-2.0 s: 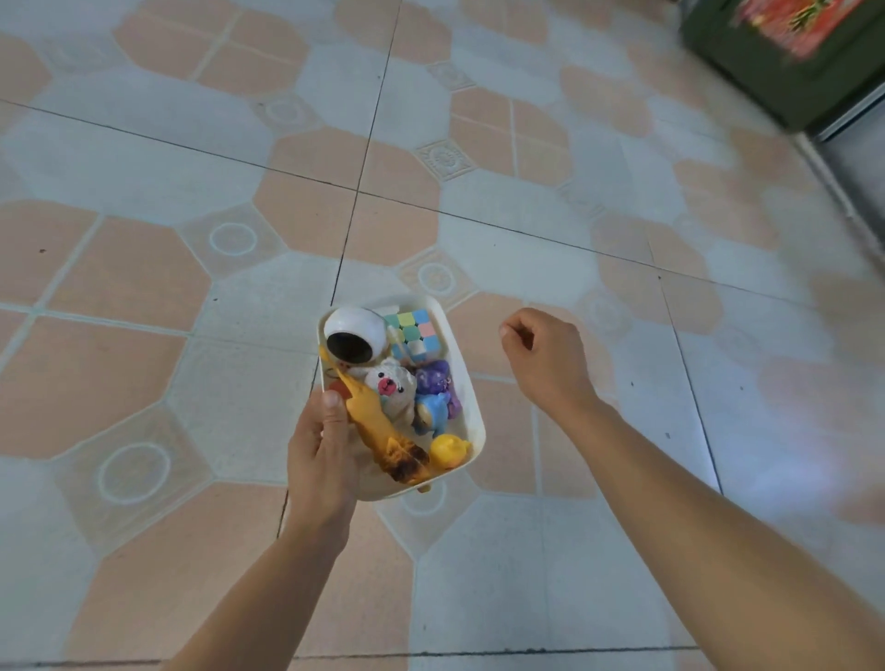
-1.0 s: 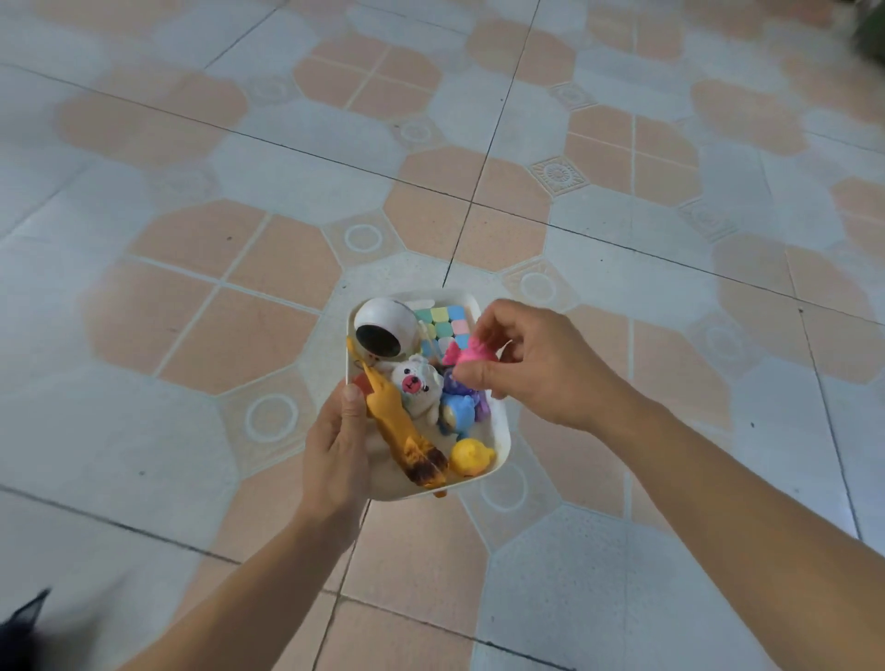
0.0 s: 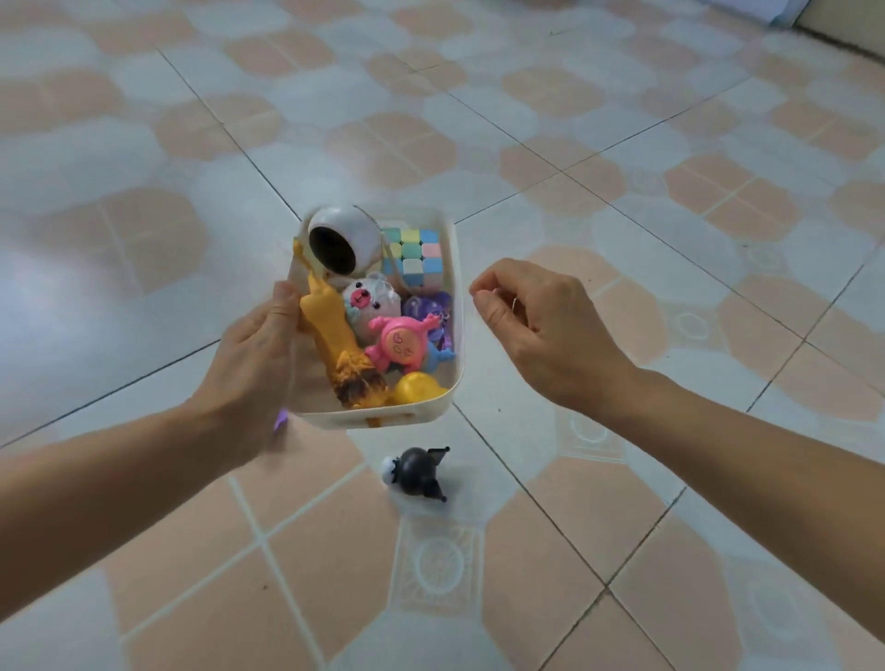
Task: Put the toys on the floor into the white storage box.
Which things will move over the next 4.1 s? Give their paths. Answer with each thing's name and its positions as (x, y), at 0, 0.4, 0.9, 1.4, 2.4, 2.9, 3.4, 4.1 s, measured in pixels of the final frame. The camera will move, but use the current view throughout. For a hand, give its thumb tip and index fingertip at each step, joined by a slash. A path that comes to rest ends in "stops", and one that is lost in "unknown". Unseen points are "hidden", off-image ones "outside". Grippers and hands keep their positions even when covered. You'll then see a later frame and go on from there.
white storage box: (373, 317) (230, 428) (228, 466) (196, 483) (42, 502) (64, 490) (85, 495) (91, 504)
pink toy figure: (402, 340) (261, 445) (255, 485) (223, 506) (84, 517) (101, 505) (120, 514) (123, 536)
black and white Kuromi figurine: (415, 472) (403, 472) (340, 397) (253, 455) (112, 458) (129, 450) (153, 457) (172, 479)
purple plastic toy: (281, 418) hidden hidden hidden (221, 417) (232, 409) (185, 385) (86, 448)
left hand: (285, 280)/(328, 310) (141, 425)/(194, 428) (140, 477)/(183, 479) (103, 496)/(155, 474) outside outside/(18, 498) outside/(36, 495) outside/(47, 496)
right hand: (481, 290)/(481, 304) (401, 493)/(397, 432) (318, 398)/(331, 389) (213, 431)/(251, 425) (220, 410)/(244, 381) (234, 432)/(261, 394) (192, 374)/(190, 367) (143, 427)/(104, 461)

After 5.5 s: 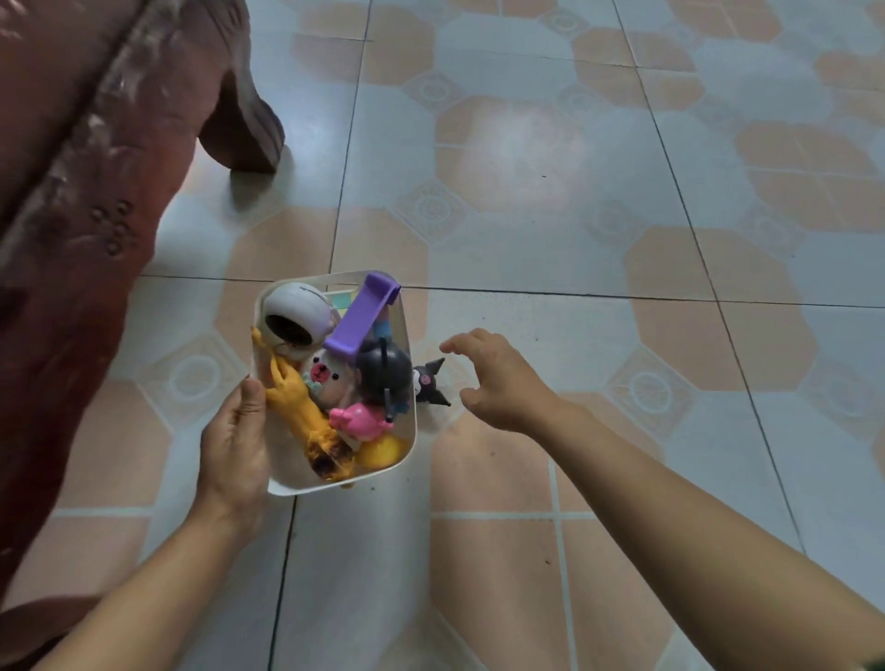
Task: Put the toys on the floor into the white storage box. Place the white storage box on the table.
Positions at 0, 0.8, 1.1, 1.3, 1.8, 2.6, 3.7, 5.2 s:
white storage box: (335, 383) (356, 382) (425, 375) (478, 385) (537, 397) (587, 332) hidden hidden
pink toy figure: (359, 421) (380, 419) (450, 414) (484, 424) (563, 436) (635, 387) hidden hidden
black and white Kuromi figurine: (384, 372) (404, 372) (471, 385) (489, 378) (540, 357) (656, 308) hidden hidden
black and white Kuromi figurine: (427, 383) (471, 335) (482, 340) (509, 393) (605, 425) (642, 311) hidden hidden
purple plastic toy: (362, 314) (380, 319) (450, 310) (533, 293) (597, 316) (621, 232) hidden hidden
left hand: (252, 378)/(292, 376) (272, 375)/(307, 365) (352, 364)/(379, 351) (414, 367)/(437, 357) (487, 377)/(511, 370) (511, 313)/(543, 312) unknown
right hand: (468, 385)/(443, 343) (479, 356)/(474, 318) (499, 369)/(484, 311) (496, 410)/(482, 365) (567, 469)/(562, 357) (777, 283)/(696, 264) unknown

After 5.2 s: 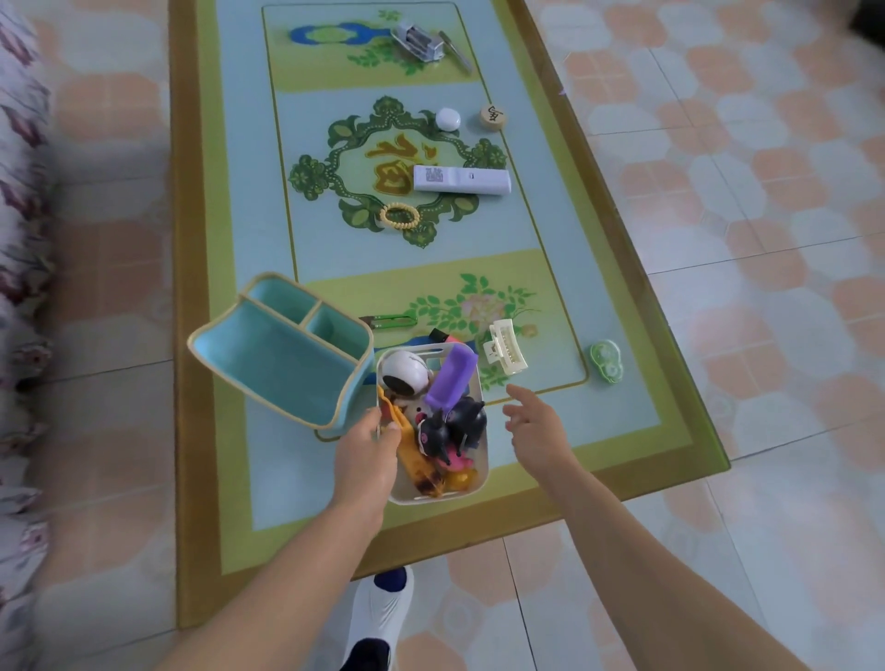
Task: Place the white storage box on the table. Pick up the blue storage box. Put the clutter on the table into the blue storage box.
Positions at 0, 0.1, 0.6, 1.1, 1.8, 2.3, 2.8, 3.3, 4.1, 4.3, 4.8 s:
blue divided storage box: (286, 351) (286, 351) (286, 351) (295, 356) (349, 211) (517, 194) (553, 280) (653, 374) (626, 435) (624, 434) (619, 435)
green correction tape: (606, 361) (606, 361) (606, 361) (606, 361) (606, 361) (606, 361) (606, 361) (606, 361) (606, 361) (607, 365) (605, 325)
left hand: (391, 420)/(389, 404) (383, 410)/(383, 398) (348, 387)/(369, 400) (291, 397)/(270, 406) (354, 275)/(348, 255) (576, 222)/(544, 234) (566, 378)/(543, 378) (645, 393)/(624, 389) (645, 496)/(619, 479) (643, 492)/(622, 478) (646, 492)/(623, 485)
right hand: (524, 427)/(509, 390) (531, 408)/(515, 374) (512, 365)/(483, 345) (379, 324)/(373, 305) (423, 208)/(404, 190) (584, 194)/(559, 175) (609, 229)/(585, 233) (612, 303)/(596, 326) (615, 353)/(585, 350) (625, 363)/(583, 361) (613, 329)/(615, 317)

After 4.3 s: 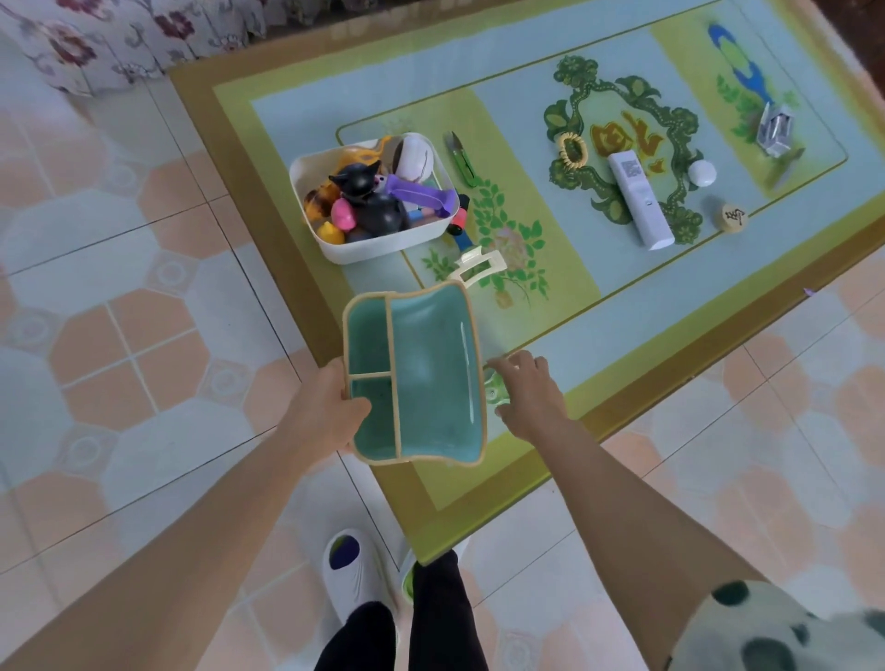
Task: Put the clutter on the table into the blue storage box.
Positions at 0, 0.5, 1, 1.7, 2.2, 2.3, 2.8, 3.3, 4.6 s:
blue divided storage box: (415, 375) (413, 367) (427, 358) (407, 351) (450, 323) (456, 318) (468, 324) (499, 300) (473, 286)
green correction tape: (495, 387) (528, 320) (422, 332) (394, 333) (430, 308) (437, 303) (447, 314) (474, 282) (451, 278)
cream hair claw clip: (477, 267) (477, 267) (477, 267) (477, 267) (480, 268) (481, 264) (497, 259) (512, 285) (476, 278)
left hand: (356, 403)/(367, 382) (357, 405)/(359, 384) (378, 398)/(379, 377) (357, 396)/(362, 372) (409, 372)/(408, 359) (417, 369)/(416, 354) (435, 378)/(429, 356) (467, 355)/(462, 325) (441, 341)/(435, 315)
right hand: (504, 407)/(490, 361) (526, 330)/(542, 332) (441, 341)/(438, 329) (488, 256)/(463, 246) (492, 276)/(463, 242) (487, 277)/(465, 249) (503, 247)/(512, 241) (514, 264)/(515, 259) (510, 205)/(484, 195)

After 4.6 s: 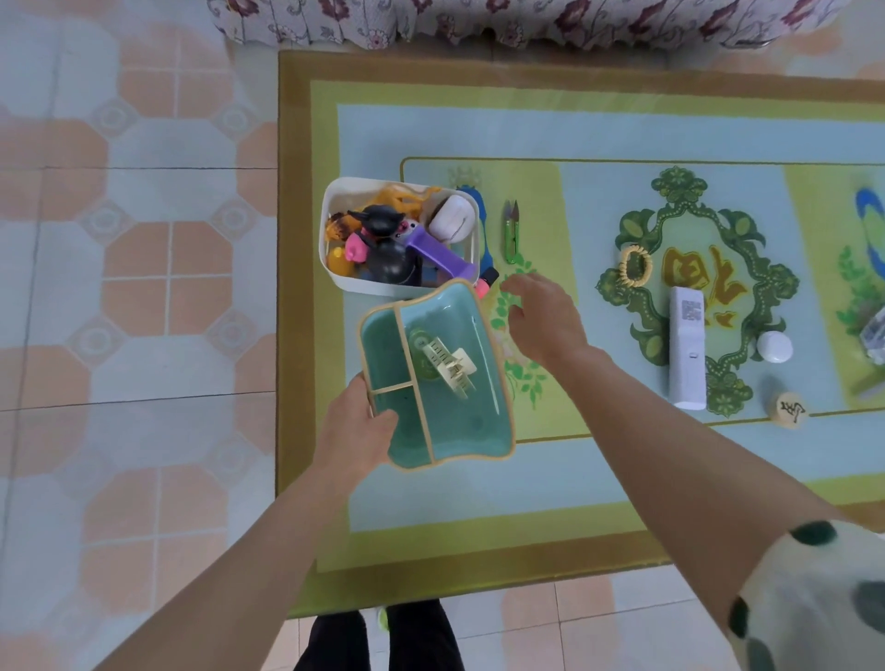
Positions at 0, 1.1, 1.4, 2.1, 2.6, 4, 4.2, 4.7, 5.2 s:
blue divided storage box: (436, 376) (439, 381) (460, 381) (559, 361) (577, 335) (579, 330) (578, 325) (579, 325) (596, 275)
green correction tape: (426, 354) (433, 362) (455, 364) hidden hidden hidden hidden hidden hidden
cream hair claw clip: (451, 365) (459, 371) (481, 374) (582, 356) (609, 326) (599, 309) (597, 309) (597, 316) (624, 277)
pink nail polish bottle with black cap: (485, 282) (482, 401) (467, 425) (546, 398) (572, 370) (573, 357) (571, 356) (571, 358) (588, 313)
green thread snips: (512, 231) (512, 231) (512, 231) (512, 231) (512, 231) (601, 207) (593, 278) (596, 266) (599, 254)
left hand: (385, 413)/(392, 385) (393, 422)/(403, 391) (413, 427)/(422, 394) (500, 388)/(506, 359) (537, 369)/(535, 347) (542, 352)/(534, 324) (540, 351)/(535, 324) (539, 351)/(536, 325) (555, 308)/(555, 288)
right hand: (524, 304)/(504, 282) (485, 402)/(481, 396) (475, 419)/(474, 420) (613, 337)/(592, 334) (619, 236)/(592, 240) (611, 240)/(614, 232) (615, 305)/(628, 303) (601, 286)/(589, 286) (669, 267)/(649, 265)

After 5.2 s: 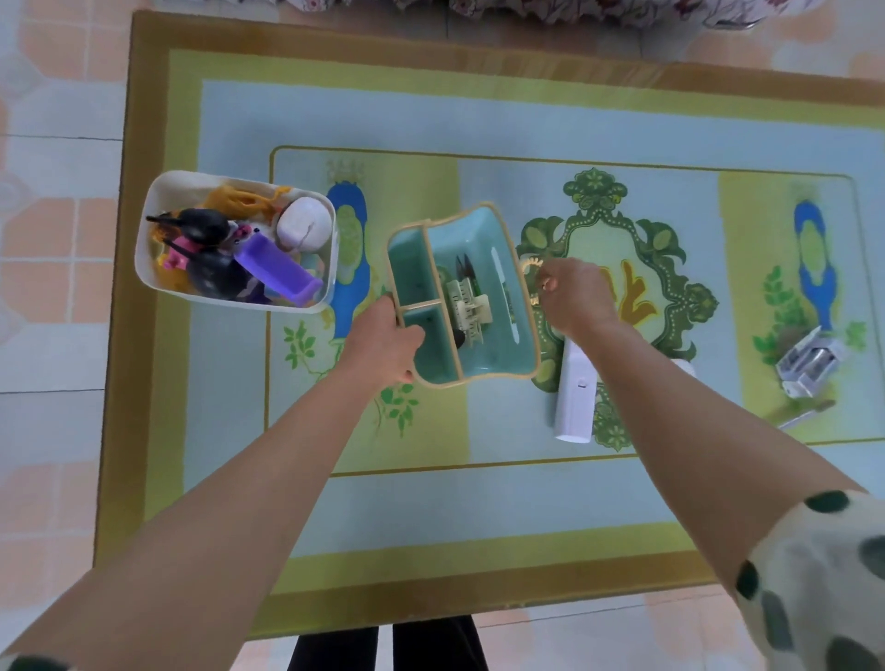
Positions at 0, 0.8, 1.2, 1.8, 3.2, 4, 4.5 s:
blue divided storage box: (462, 297) (462, 293) (463, 292) (497, 293) (492, 294) (614, 314) (653, 320)
green correction tape: hidden hidden hidden hidden hidden (599, 299) (650, 311)
cream hair claw clip: (469, 309) (475, 297) (476, 300) (509, 303) hidden (623, 331) (670, 335)
pink nail polish bottle with black cap: (458, 338) (461, 333) (466, 336) (492, 336) hidden (594, 358) (647, 362)
green thread snips: (466, 274) (471, 268) (472, 272) (505, 273) hidden (633, 291) (679, 304)
yellow spiral hair tie: (532, 279) (485, 309) (481, 358) (504, 342) (506, 342) (602, 365) (648, 363)
white remote control: (577, 387) (577, 387) (577, 387) (580, 374) (457, 229) (558, 261) (617, 287)
left hand: (411, 334)/(416, 309) (421, 324)/(417, 296) (422, 332)/(421, 301) (448, 330)/(448, 304) (449, 327)/(448, 299) (537, 341)/(559, 315) (600, 353)/(608, 333)
right hand: (557, 289)/(539, 283) (518, 309)/(511, 316) (499, 322)/(495, 330) (554, 374)/(603, 355) (450, 273)/(449, 215) (738, 402)/(742, 368) (662, 452)/(686, 426)

